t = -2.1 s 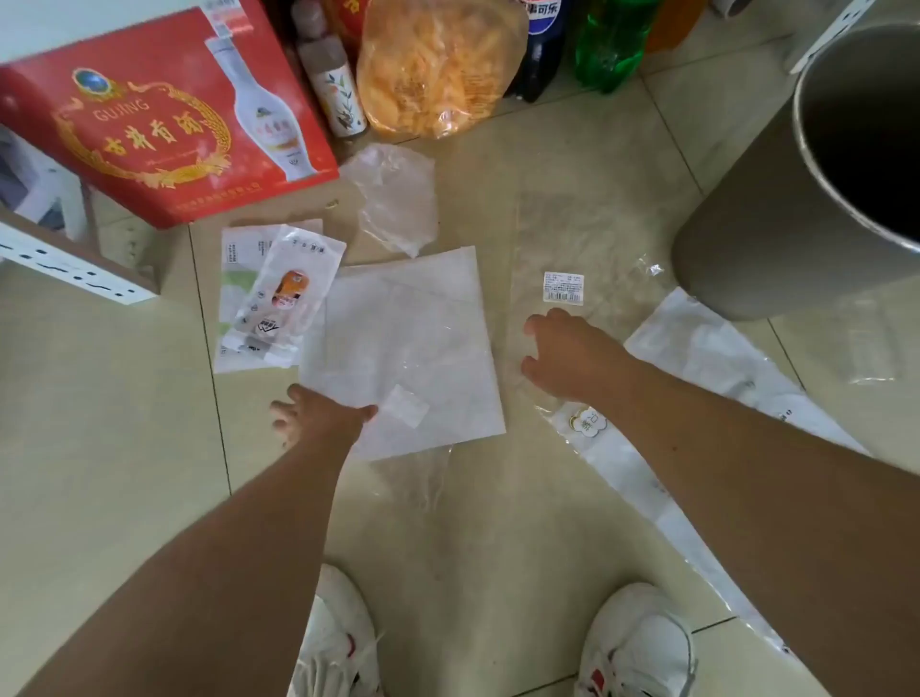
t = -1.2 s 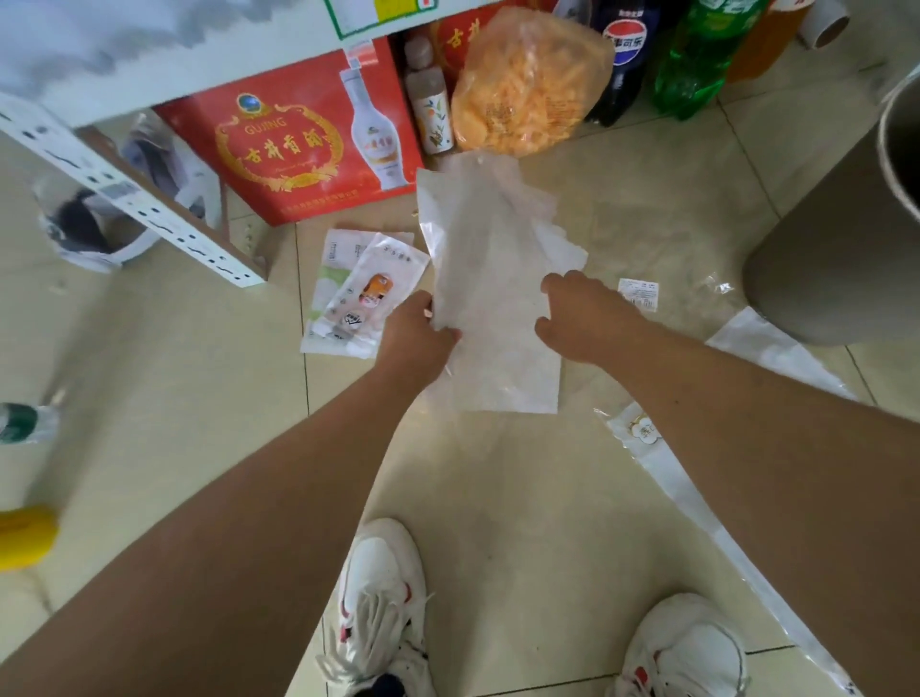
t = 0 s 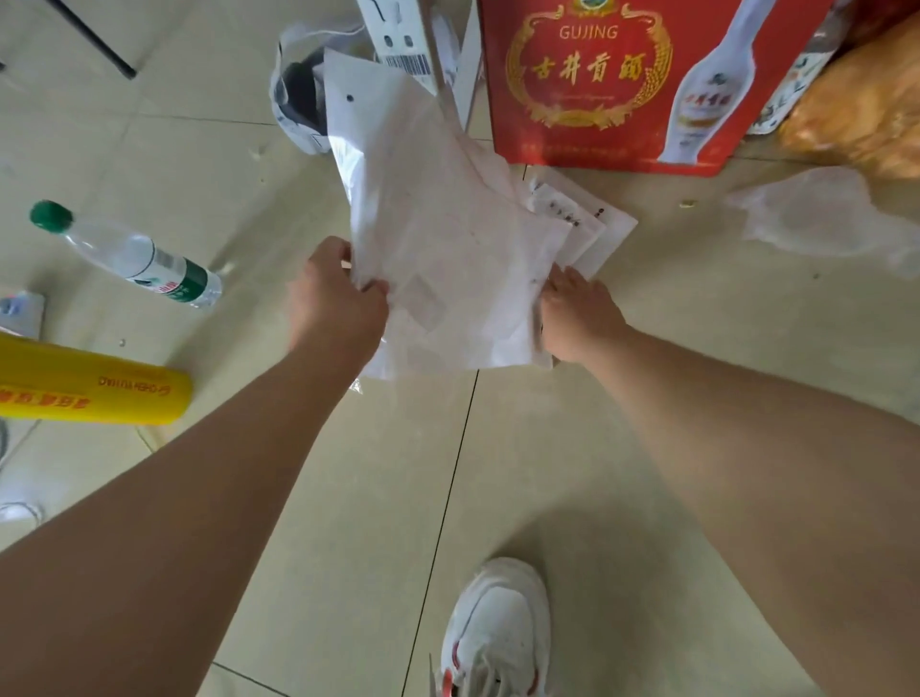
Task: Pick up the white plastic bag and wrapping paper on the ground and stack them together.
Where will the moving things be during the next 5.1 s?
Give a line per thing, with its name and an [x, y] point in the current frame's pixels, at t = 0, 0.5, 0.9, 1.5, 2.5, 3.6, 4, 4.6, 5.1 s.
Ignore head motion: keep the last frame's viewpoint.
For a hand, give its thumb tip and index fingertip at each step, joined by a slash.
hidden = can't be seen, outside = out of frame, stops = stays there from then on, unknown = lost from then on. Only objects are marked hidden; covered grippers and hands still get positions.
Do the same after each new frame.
white square plastic bag: [446, 244] [469, 268] [496, 280] [516, 243] [862, 255] [859, 374] [871, 318] [807, 389] [821, 383]
small printed wrappers: [575, 237] [651, 284] [748, 331] [565, 298] [911, 318] outside outside [851, 313] [865, 310]
clear bag with barcode label: outside outside outside outside outside outside [873, 274] [776, 285] [794, 276]
small crumpled translucent bag: [827, 216] [827, 216] [827, 216] [827, 216] [827, 216] [827, 216] [827, 216] [827, 216] outside
left hand: [376, 280]/[365, 267] [384, 302]/[375, 283] [418, 320]/[417, 298] [469, 330]/[467, 324] [860, 320]/[869, 320] [890, 356]/[879, 353] outside/[880, 329] [749, 321]/[755, 322] [764, 315]/[769, 324]
right hand: [554, 319]/[545, 277] [626, 374]/[645, 320] [670, 399]/[706, 369] [545, 351]/[547, 282] [834, 450]/[874, 363] outside [867, 381]/[863, 371] [917, 320]/outside outside

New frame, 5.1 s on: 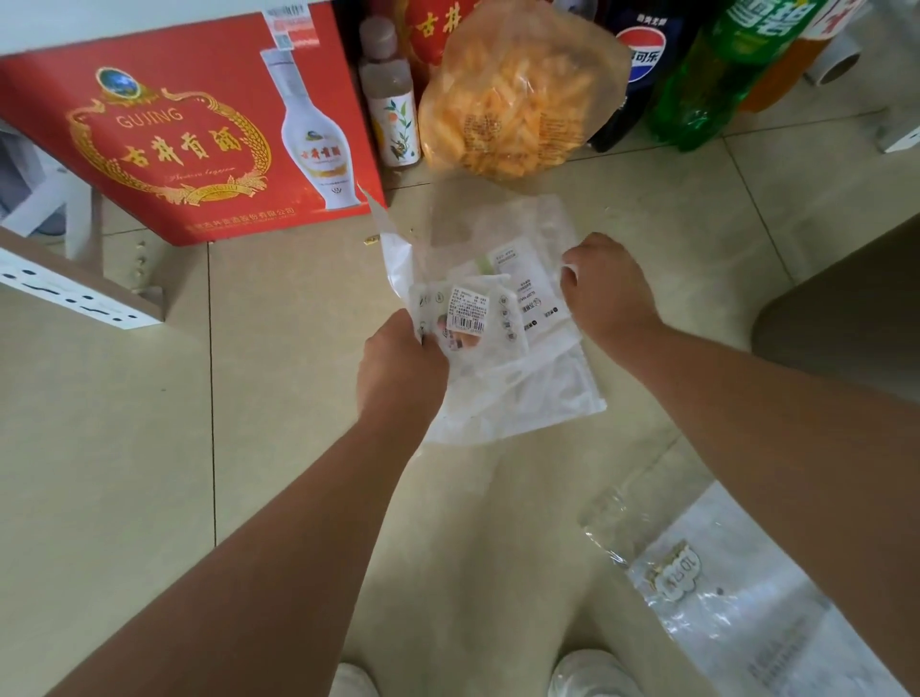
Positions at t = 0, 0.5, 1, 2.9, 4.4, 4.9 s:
white square plastic bag: [496, 374] [552, 373] [559, 412] [625, 410] [646, 392] [676, 402]
small printed wrappers: [489, 306] [546, 332] [610, 350] [710, 361] hidden hidden
clear bag with barcode label: [467, 280] [469, 262] hidden hidden hidden hidden
small crumpled translucent bag: [532, 230] [528, 261] [528, 293] [608, 289] [661, 309] hidden
long white printed packaging bag: [762, 604] [762, 604] [762, 604] [869, 608] [789, 568] [826, 520]
left hand: [418, 337]/[428, 342] [470, 323]/[490, 349] [507, 361]/[514, 359] [684, 385]/[627, 380] [679, 424]/[693, 416] [645, 367]/[638, 378]
right hand: [578, 266]/[576, 269] [494, 420]/[487, 337] [593, 455]/[580, 379] [621, 417]/[607, 421] [754, 335]/[669, 347] [677, 405]/[628, 394]

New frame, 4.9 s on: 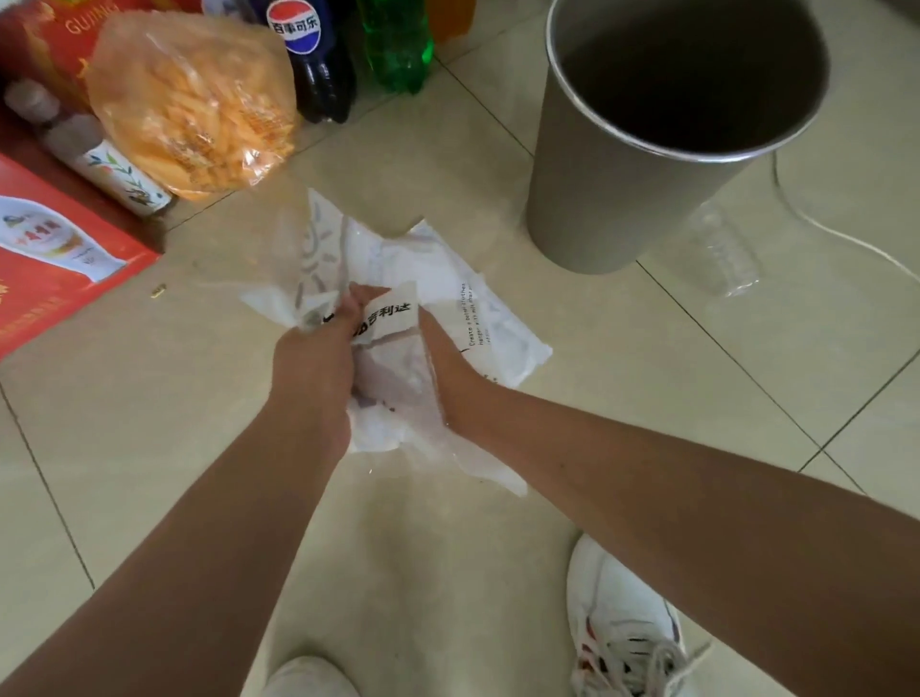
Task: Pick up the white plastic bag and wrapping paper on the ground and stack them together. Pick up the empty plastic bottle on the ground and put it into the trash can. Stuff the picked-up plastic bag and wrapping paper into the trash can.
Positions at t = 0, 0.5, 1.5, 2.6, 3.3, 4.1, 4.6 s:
white square plastic bag: [410, 309] [481, 362] [497, 360] [414, 310] [391, 314] [326, 116] [621, 222]
long white printed packaging bag: [417, 345] [586, 355] [576, 369] [472, 341] [481, 356] hidden outside
empty clear plastic bottle: [722, 251] [722, 251] [671, 301] [424, 302] [382, 296] [403, 93] [624, 368]
gray trash can: [661, 122] [661, 122] [661, 122] [661, 122] [661, 122] [644, 245] [545, 327]
left hand: [362, 291]/[371, 304] [471, 316]/[468, 308] [480, 324]/[481, 324] [465, 274]/[435, 301] [422, 289]/[367, 308] [515, 172]/[317, 127] [572, 378]/[634, 304]
right hand: [368, 311]/[338, 320] [678, 287]/[679, 261] [626, 331]/[624, 352] [408, 396]/[448, 308] [585, 153]/[646, 38] [593, 353]/[588, 345] [583, 435]/[547, 413]

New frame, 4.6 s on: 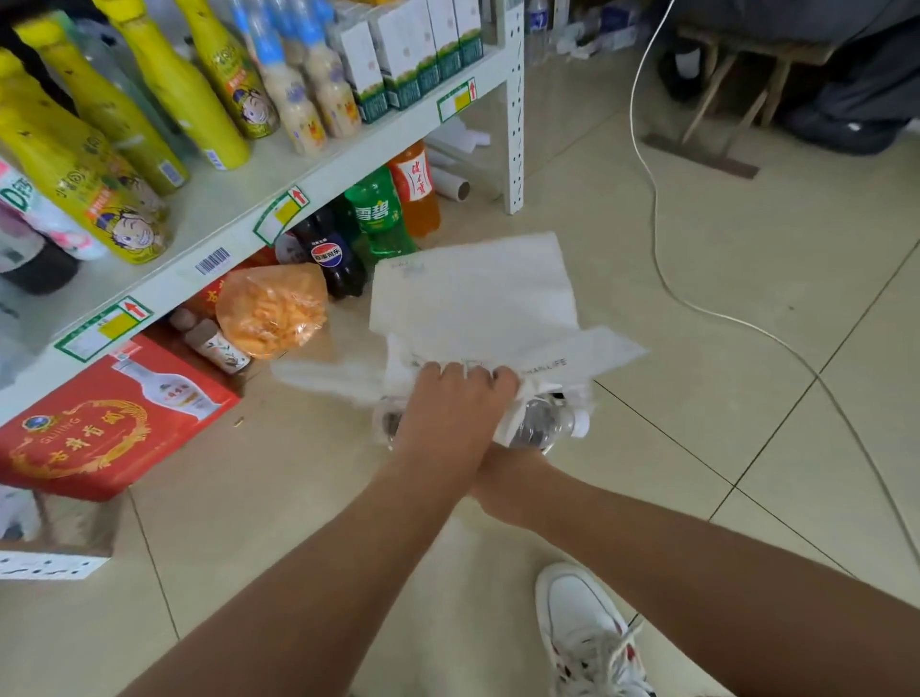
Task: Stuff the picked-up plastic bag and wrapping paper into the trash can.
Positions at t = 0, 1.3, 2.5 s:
white square plastic bag: [460, 352] [462, 381] [476, 412]
long white printed packaging bag: [474, 309] [445, 345] [500, 395]
empty clear plastic bottle: [482, 421] [496, 440] [508, 447]
left hand: [451, 428]/[476, 388] [466, 442]/[481, 405] [492, 440]/[489, 417]
right hand: [484, 468]/[468, 460] [489, 486]/[478, 490] [483, 485]/[467, 487]

